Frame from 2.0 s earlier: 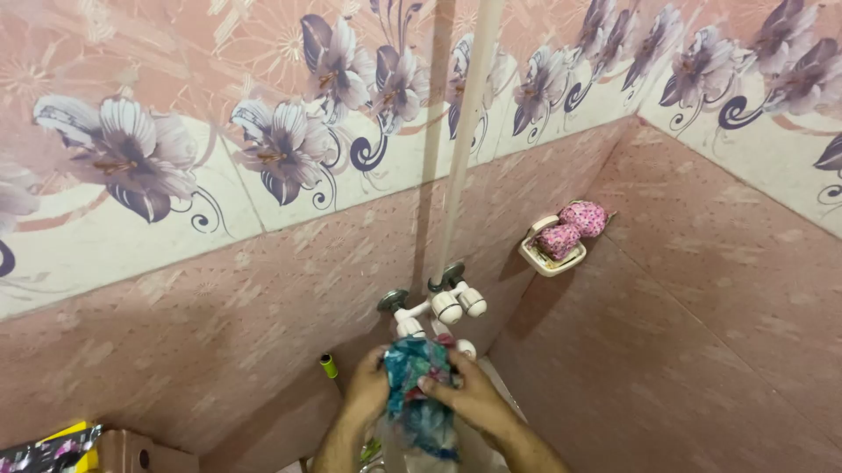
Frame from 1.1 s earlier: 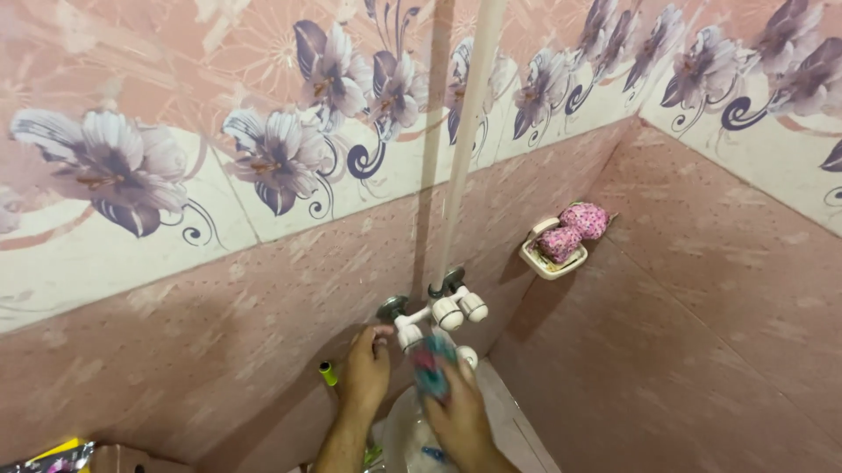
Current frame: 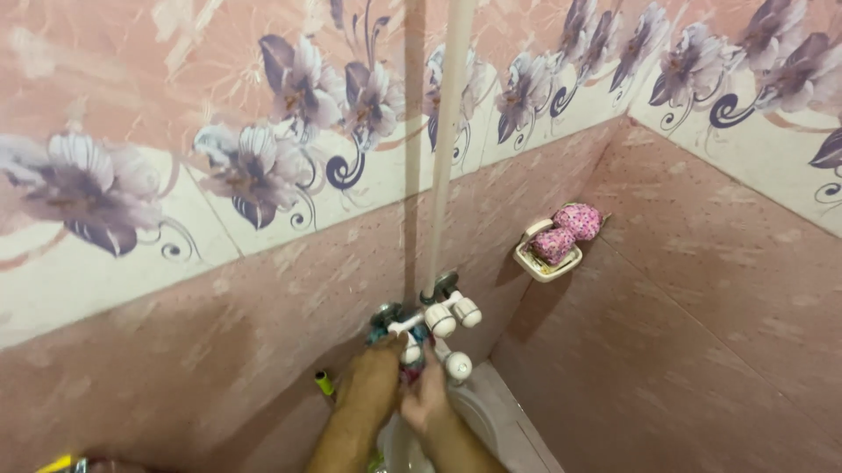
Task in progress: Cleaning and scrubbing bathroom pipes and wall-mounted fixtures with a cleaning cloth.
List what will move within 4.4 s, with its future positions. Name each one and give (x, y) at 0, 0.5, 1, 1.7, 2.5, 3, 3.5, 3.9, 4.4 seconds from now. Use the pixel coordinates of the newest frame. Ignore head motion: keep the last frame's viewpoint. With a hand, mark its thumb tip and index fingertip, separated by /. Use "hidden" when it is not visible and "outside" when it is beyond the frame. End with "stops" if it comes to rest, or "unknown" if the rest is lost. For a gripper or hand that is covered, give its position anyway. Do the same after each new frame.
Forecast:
teal patterned cleaning cloth: (413, 357) (417, 394) (428, 371) (399, 317) (382, 330) (408, 305) (407, 319) (405, 323) (363, 365)
left hand: (393, 375)/(404, 331) (400, 352)/(406, 338) (399, 348)/(405, 342) (356, 357)/(365, 345) (343, 356)/(347, 343) (348, 348)/(354, 337) (348, 351)/(355, 341) (350, 368)/(359, 350) (340, 360)/(359, 364)
right hand: (425, 342)/(400, 338) (430, 360)/(411, 355) (439, 366)/(433, 363) (369, 355)/(394, 303) (377, 325)/(385, 320) (383, 335)/(398, 318) (385, 339)/(400, 306) (382, 361)/(385, 334) (391, 406)/(362, 373)

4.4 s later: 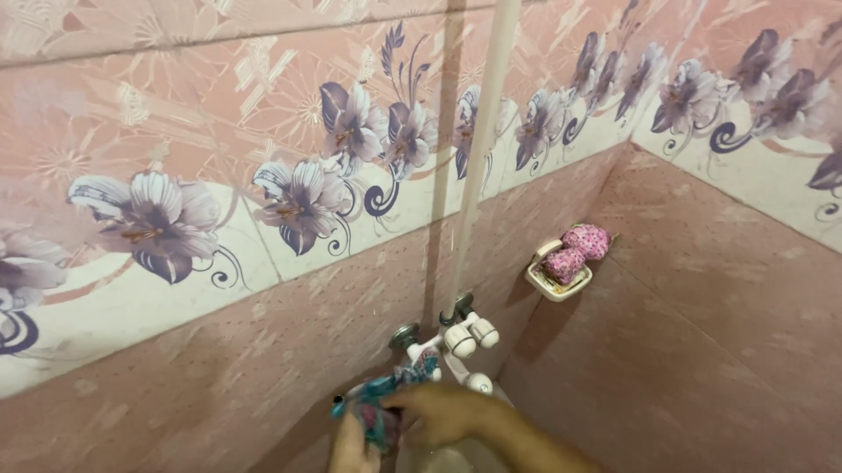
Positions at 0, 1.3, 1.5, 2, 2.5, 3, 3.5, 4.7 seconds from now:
teal patterned cleaning cloth: (382, 398) (397, 356) (398, 352) (402, 344) (405, 355) (398, 353) (392, 357) (416, 353)
left hand: (355, 394)/(374, 397) (423, 345)/(432, 357) (420, 352)/(424, 358) (425, 344)/(427, 347) (433, 353)/(428, 358) (421, 345)/(424, 347) (426, 347)/(426, 349) (431, 385)/(425, 367)
right hand: (415, 439)/(383, 406) (435, 355)/(432, 360) (437, 359)/(434, 363) (438, 354)/(436, 358) (438, 359)/(437, 364) (438, 357)/(436, 360) (439, 358)/(439, 361) (444, 351)/(441, 359)

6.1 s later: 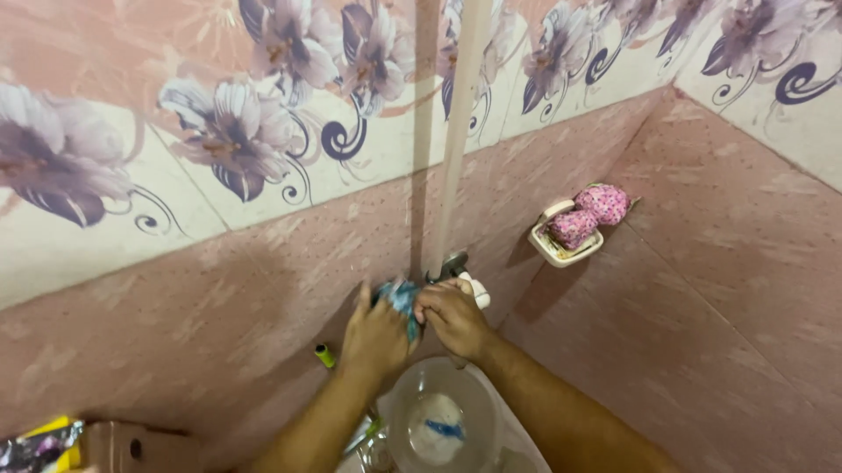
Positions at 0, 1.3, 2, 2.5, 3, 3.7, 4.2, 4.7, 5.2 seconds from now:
teal patterned cleaning cloth: (399, 300) (396, 296) (399, 320) (391, 318) (406, 278) (407, 288) (409, 279) (403, 306) (402, 301)
left hand: (420, 327)/(408, 303) (382, 336)/(393, 303) (380, 326)/(401, 296) (376, 320)/(390, 304) (361, 310)/(362, 312) (364, 324)/(370, 315) (352, 313)/(364, 281) (358, 303)/(365, 300) (361, 303)/(365, 305)
right hand: (427, 307)/(423, 315) (408, 330)/(390, 317) (419, 318)/(410, 303) (388, 320)/(372, 313) (397, 298)/(413, 280) (390, 324)/(421, 292) (395, 307)/(403, 300) (398, 323)/(414, 296) (405, 317)/(406, 308)

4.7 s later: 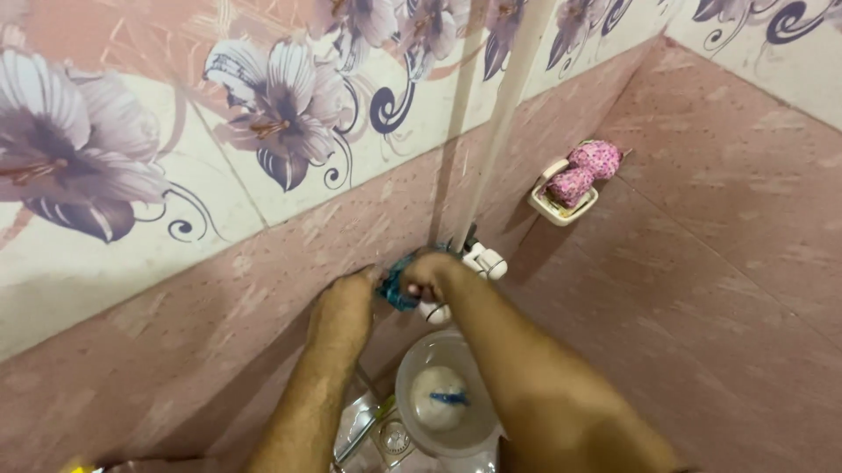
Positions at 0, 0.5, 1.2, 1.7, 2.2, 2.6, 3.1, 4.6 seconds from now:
teal patterned cleaning cloth: (400, 282) (400, 278) (399, 282) (418, 273) (363, 330) (383, 311) (410, 289) (412, 331)
left hand: (374, 281)/(377, 277) (377, 280)/(378, 282) (379, 282)/(382, 280) (372, 289)/(377, 285) (331, 303)/(352, 309) (359, 294)/(391, 293) (419, 263)/(410, 283) (412, 295)/(395, 319)
right hand: (397, 300)/(410, 271) (406, 293)/(404, 284) (397, 288)/(400, 295) (389, 298)/(395, 285) (388, 345)/(375, 314) (442, 321)/(424, 307) (449, 271)/(440, 267) (448, 302)/(440, 294)

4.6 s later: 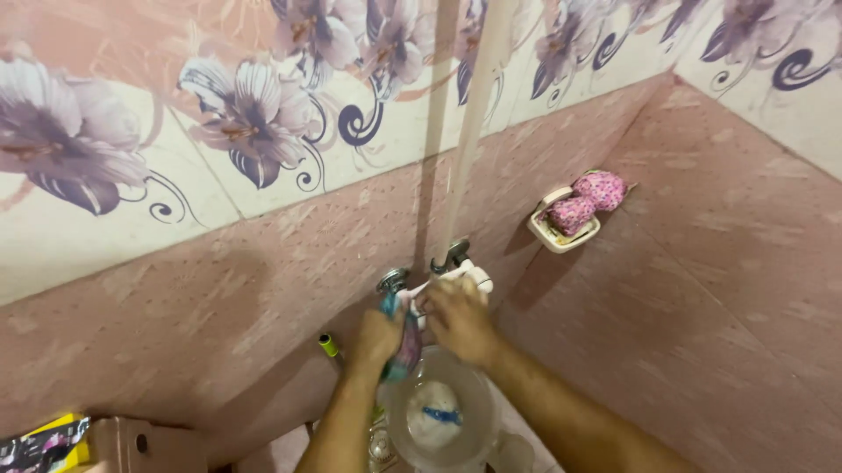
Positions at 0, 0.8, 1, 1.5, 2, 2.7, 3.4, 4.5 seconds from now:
teal patterned cleaning cloth: (401, 339) (444, 235) (447, 235) (455, 244) (442, 248) (479, 233) (443, 241) (434, 248)
left hand: (404, 303)/(387, 325) (444, 265)/(405, 246) (432, 261)/(403, 249) (426, 258)/(395, 263) (429, 258)/(402, 265) (429, 253)/(404, 262) (422, 256)/(396, 266) (426, 256)/(404, 271)
right hand: (430, 313)/(423, 304) (432, 257)/(434, 258) (443, 253)/(445, 250) (463, 231)/(458, 230) (426, 271)/(434, 281) (467, 251)/(467, 242) (441, 269)/(442, 258) (431, 262)/(428, 249)

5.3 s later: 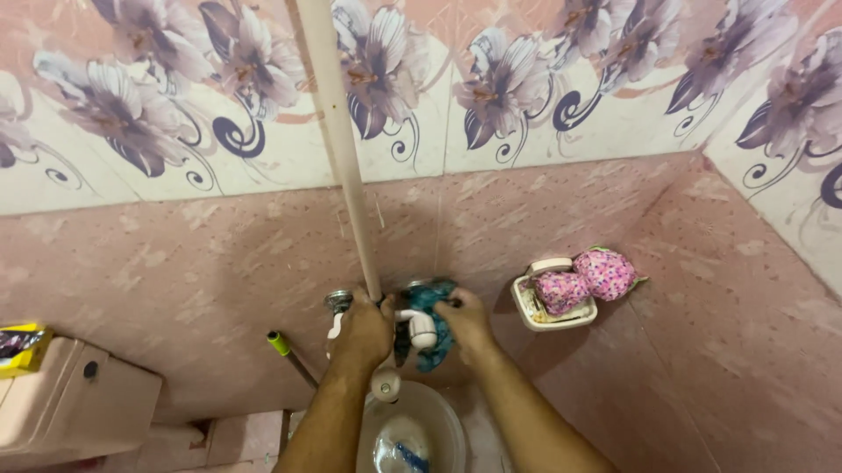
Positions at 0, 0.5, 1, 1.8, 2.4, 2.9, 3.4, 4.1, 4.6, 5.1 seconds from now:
teal patterned cleaning cloth: (432, 313) (416, 292) (413, 310) (421, 311) (407, 298) (413, 297) (418, 314) (416, 323) (411, 319) (460, 345)
right hand: (436, 306)/(438, 304) (407, 306)/(417, 308) (406, 305)/(422, 296) (416, 290)/(406, 303) (404, 299)/(427, 293) (416, 295)/(430, 278) (408, 290)/(418, 292) (424, 325)/(435, 303) (411, 310)/(419, 306) (450, 323)/(465, 309)

